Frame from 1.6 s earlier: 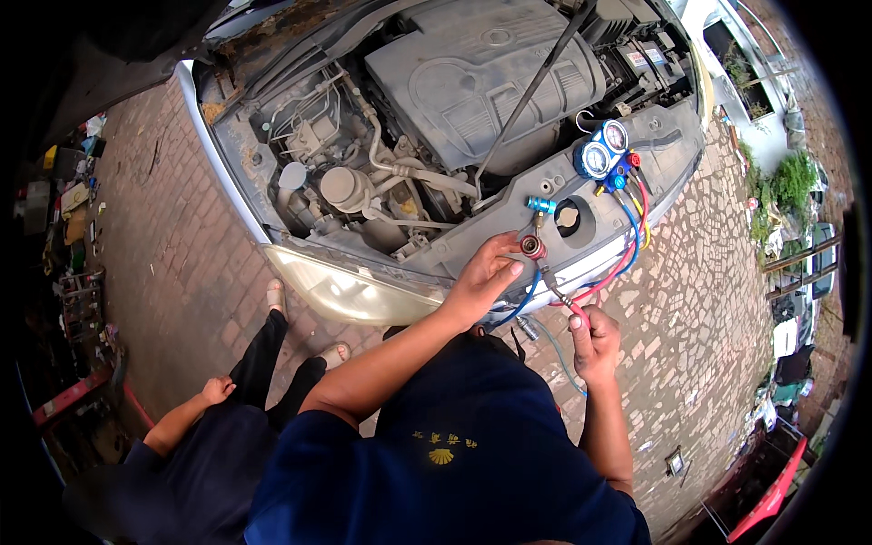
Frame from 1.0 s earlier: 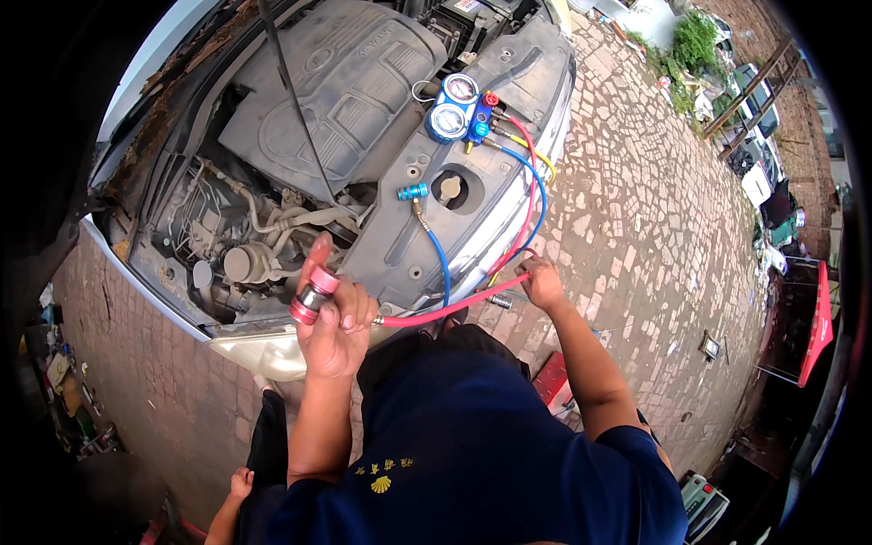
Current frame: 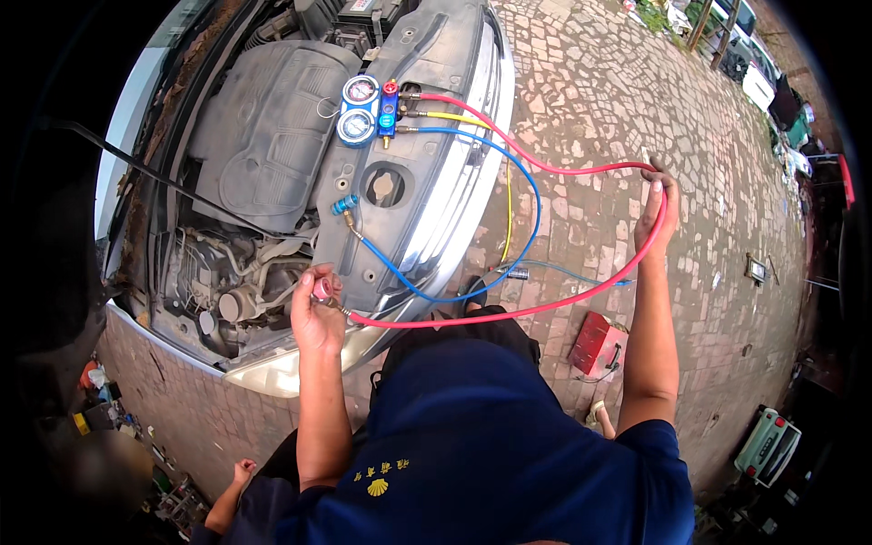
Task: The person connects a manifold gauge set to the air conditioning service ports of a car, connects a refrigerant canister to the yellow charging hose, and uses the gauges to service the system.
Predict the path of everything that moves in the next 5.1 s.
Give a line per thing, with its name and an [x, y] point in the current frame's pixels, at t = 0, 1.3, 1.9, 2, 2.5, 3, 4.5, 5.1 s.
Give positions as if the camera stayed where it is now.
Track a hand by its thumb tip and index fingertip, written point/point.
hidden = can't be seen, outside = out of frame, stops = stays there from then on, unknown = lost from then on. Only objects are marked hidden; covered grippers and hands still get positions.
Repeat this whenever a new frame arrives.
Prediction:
red quick coupler with red hose: [323, 290] [267, 310] [308, 301] [310, 298] [293, 294] [279, 293] [279, 335] [266, 312]
left hand: [305, 275]/[324, 268] [242, 320]/[264, 294] [307, 306]/[325, 326] [308, 304]/[330, 326] [273, 301]/[298, 321] [269, 304]/[293, 307] [266, 336]/[295, 354] [197, 308]/[198, 315]
right hand: [659, 181]/[649, 175] [363, 328]/[382, 328] [390, 317]/[404, 310] [388, 317]/[402, 310] [379, 319]/[394, 311] [356, 320]/[365, 308] [283, 341]/[297, 336] [268, 317]/[289, 323]

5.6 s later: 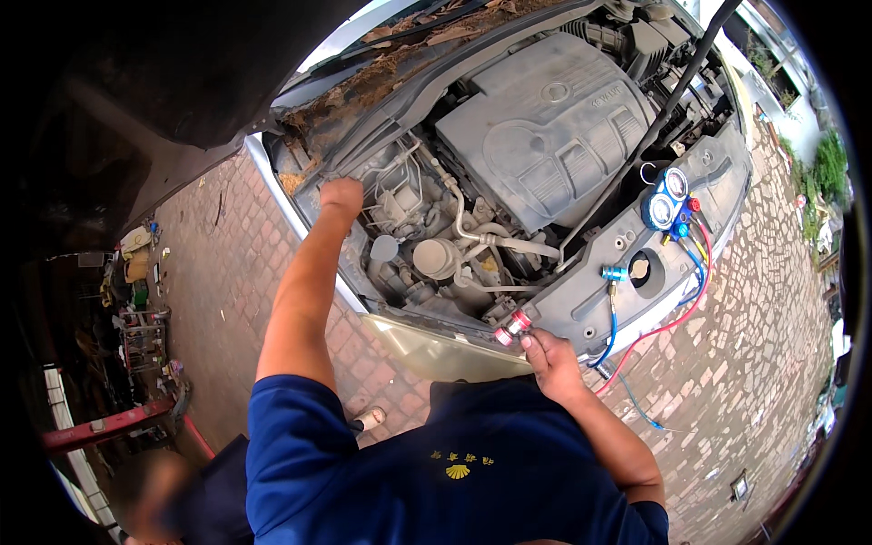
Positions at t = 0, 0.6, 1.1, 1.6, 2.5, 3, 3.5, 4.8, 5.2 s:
red quick coupler with red hose: [512, 328] [513, 335] [514, 334] [512, 335] [513, 334] [514, 335] [502, 335] [338, 198] [346, 194]
left hand: [350, 193]/[351, 194] [349, 194]/[349, 193] [349, 195]/[348, 193] [348, 196]/[349, 192] [350, 200]/[350, 195] [348, 194]/[348, 190] [341, 123]/[337, 119] [341, 205]/[335, 196] [347, 201]/[340, 199]
right hand: [525, 339]/[526, 341] [523, 344]/[524, 348] [524, 345]/[525, 349] [523, 344]/[524, 347] [524, 344]/[524, 347] [523, 345]/[522, 347] [511, 348]/[516, 351] [449, 284]/[449, 293] [472, 254]/[463, 257]

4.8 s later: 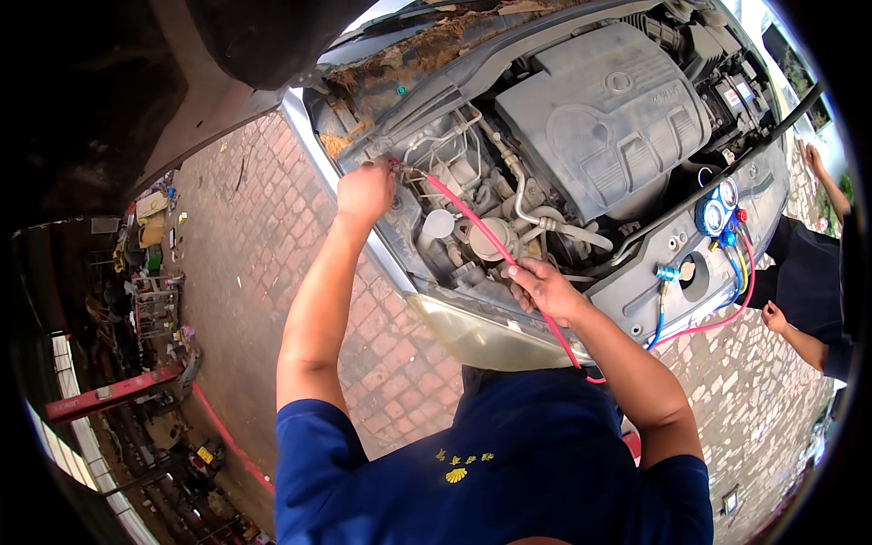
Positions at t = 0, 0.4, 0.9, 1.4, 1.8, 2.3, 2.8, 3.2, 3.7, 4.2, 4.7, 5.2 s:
red quick coupler with red hose: [391, 165] [400, 160] [408, 158] [402, 155] [401, 153] [404, 156] [408, 164] [408, 161] [405, 166] [403, 160] [390, 167] [388, 169]
left hand: [390, 173]/[383, 162] [396, 169]/[386, 166] [404, 169]/[385, 165] [402, 170]/[382, 156] [397, 167]/[376, 159] [400, 171]/[377, 157] [390, 174]/[370, 174] [389, 171]/[373, 177] [392, 174]/[370, 169] [396, 169]/[386, 159] [397, 171]/[387, 160] [394, 170]/[382, 166]
right hand: [509, 268]/[506, 277] [539, 239]/[527, 241] [496, 137]/[488, 138] [490, 145]/[486, 135] [498, 151]/[494, 142] [502, 163]/[497, 152] [502, 163]/[496, 154] [493, 166]/[485, 157] [503, 198]/[499, 201] [531, 278]/[535, 270] [619, 338]/[621, 324] [634, 323]/[637, 308]

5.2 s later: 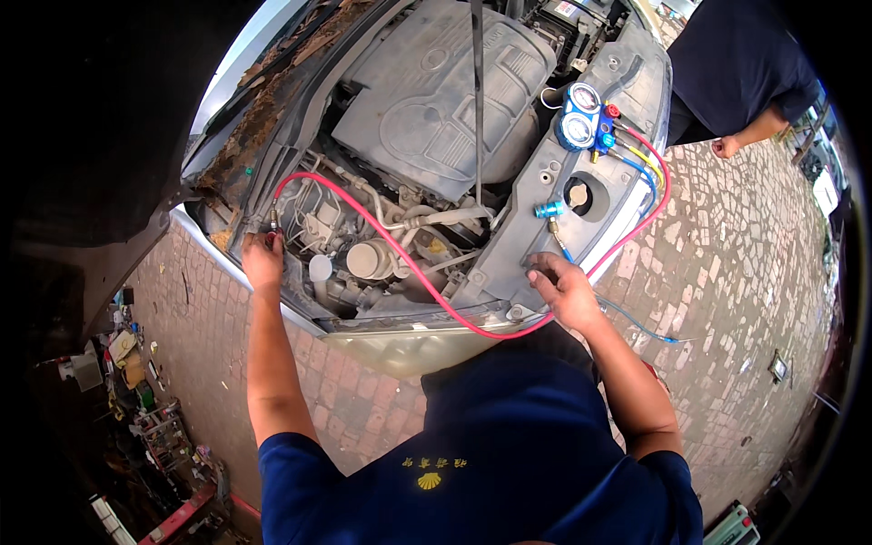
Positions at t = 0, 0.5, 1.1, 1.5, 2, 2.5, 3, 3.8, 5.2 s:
red quick coupler with red hose: [271, 238] [271, 237] [271, 236] [273, 229] [270, 237] [272, 238] [272, 234] [273, 236] [284, 224]
left hand: [276, 237]/[266, 238] [277, 237]/[264, 240] [279, 236]/[266, 235] [282, 233]/[271, 233] [275, 238]/[265, 236] [275, 233]/[264, 236] [280, 232]/[267, 236] [281, 235]/[271, 235] [378, 299]/[370, 301]
right hand: [534, 273]/[535, 257] [600, 150]/[607, 136] [612, 119]/[621, 114] [617, 123]/[625, 111] [615, 281]/[619, 261] [599, 331]/[604, 314] [592, 327]/[596, 312] [584, 320]/[587, 305] [291, 226]/[295, 208]

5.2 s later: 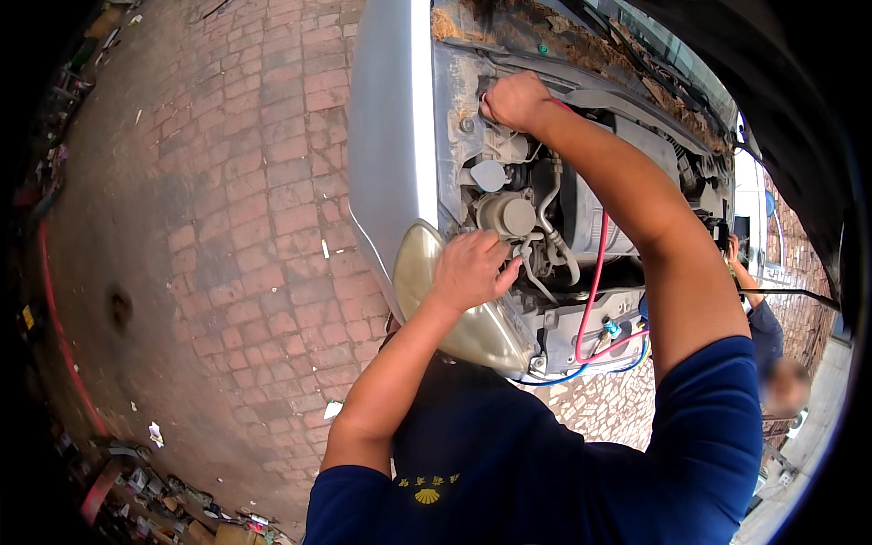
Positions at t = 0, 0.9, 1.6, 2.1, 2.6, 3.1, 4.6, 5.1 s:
blue quick coupler with blue hose: [612, 328] [612, 328] [612, 328] [584, 310] [531, 310] [478, 198] [483, 214] [487, 213]
left hand: [513, 262]/[502, 254] [514, 262]/[502, 257] [502, 250]/[498, 243] [545, 359]/[542, 356] [538, 357]/[537, 356] [480, 238]/[462, 250] [485, 245]/[467, 258] [486, 245]/[470, 256]
right hand: [487, 108]/[504, 105] [488, 102]/[499, 97] [656, 303]/[659, 300] [572, 355]/[574, 355] [529, 397]/[532, 378] [613, 219]/[606, 210] [544, 139]/[541, 137] [541, 137]/[538, 132]

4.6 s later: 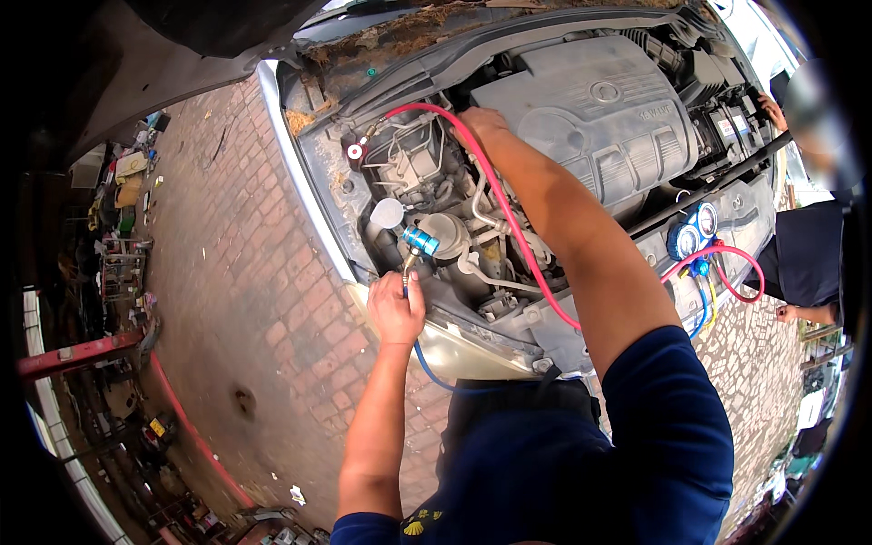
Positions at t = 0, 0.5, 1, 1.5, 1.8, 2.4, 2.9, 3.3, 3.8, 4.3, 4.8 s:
blue quick coupler with blue hose: [421, 241] [423, 239] [428, 238] [431, 237] [434, 237] [442, 238] [464, 188] [501, 142] [484, 125] stops
small green service port cap: hidden hidden hidden hidden [468, 101] [398, 59] [392, 63] stops
left hand: [413, 274]/[406, 291] [414, 273]/[407, 288] [417, 274]/[410, 288] [418, 273]/[410, 288] [420, 275]/[412, 289] [425, 274]/[414, 291] [447, 223]/[448, 250] [486, 168]/[494, 188] [498, 158]/[505, 167] [501, 160]/[509, 169] [505, 159]/[515, 166]
right hand: [459, 133]/[462, 130] [458, 131]/[460, 127] [462, 132]/[465, 128] [462, 127]/[463, 126] [466, 100]/[466, 92] [398, 54]/[400, 39] [534, 147]/[532, 144] [492, 133]/[489, 146] [476, 110]/[480, 118] [469, 105]/[477, 116] [474, 110]/[472, 123]

